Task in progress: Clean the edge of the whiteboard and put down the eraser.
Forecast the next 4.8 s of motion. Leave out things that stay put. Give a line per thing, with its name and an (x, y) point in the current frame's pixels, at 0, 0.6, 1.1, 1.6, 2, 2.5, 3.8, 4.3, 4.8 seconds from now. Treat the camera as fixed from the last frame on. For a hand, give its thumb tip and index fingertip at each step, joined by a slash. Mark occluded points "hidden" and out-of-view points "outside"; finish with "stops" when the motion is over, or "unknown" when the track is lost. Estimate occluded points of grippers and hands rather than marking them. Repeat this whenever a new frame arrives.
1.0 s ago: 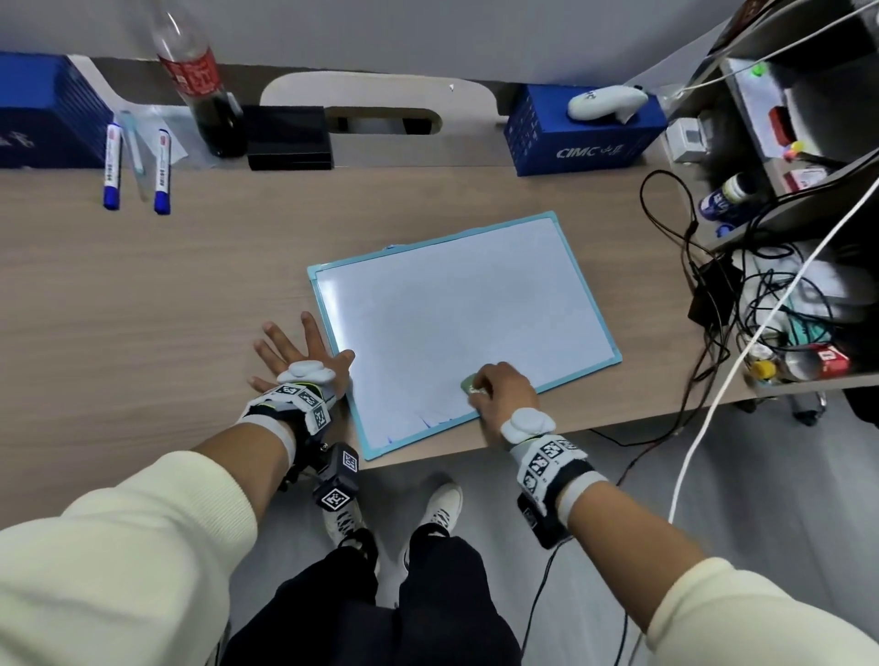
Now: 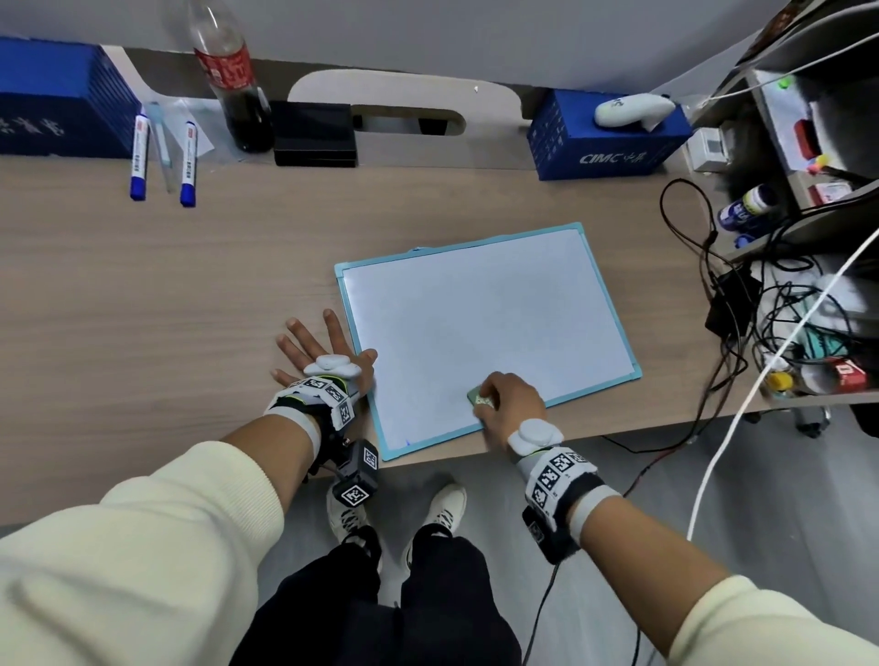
small green eraser: (479, 397) (416, 418) (442, 369) (421, 363) (390, 352) (469, 346) (368, 271) stops
left hand: (374, 347)/(328, 313) (377, 348)/(328, 313) (378, 345)/(328, 312) (362, 353)/(333, 313) (364, 355)/(332, 313) (360, 354)/(328, 311) (351, 343)/(335, 296) (363, 332)/(333, 321) (389, 305)/(347, 318)
right hand: (477, 406)/(483, 398) (412, 425)/(421, 417) (439, 375)/(445, 365) (419, 373)/(421, 357) (389, 359)/(386, 345) (468, 351)/(469, 340) (384, 265)/(374, 251) (579, 274)/(602, 266) (583, 281)/(606, 280)

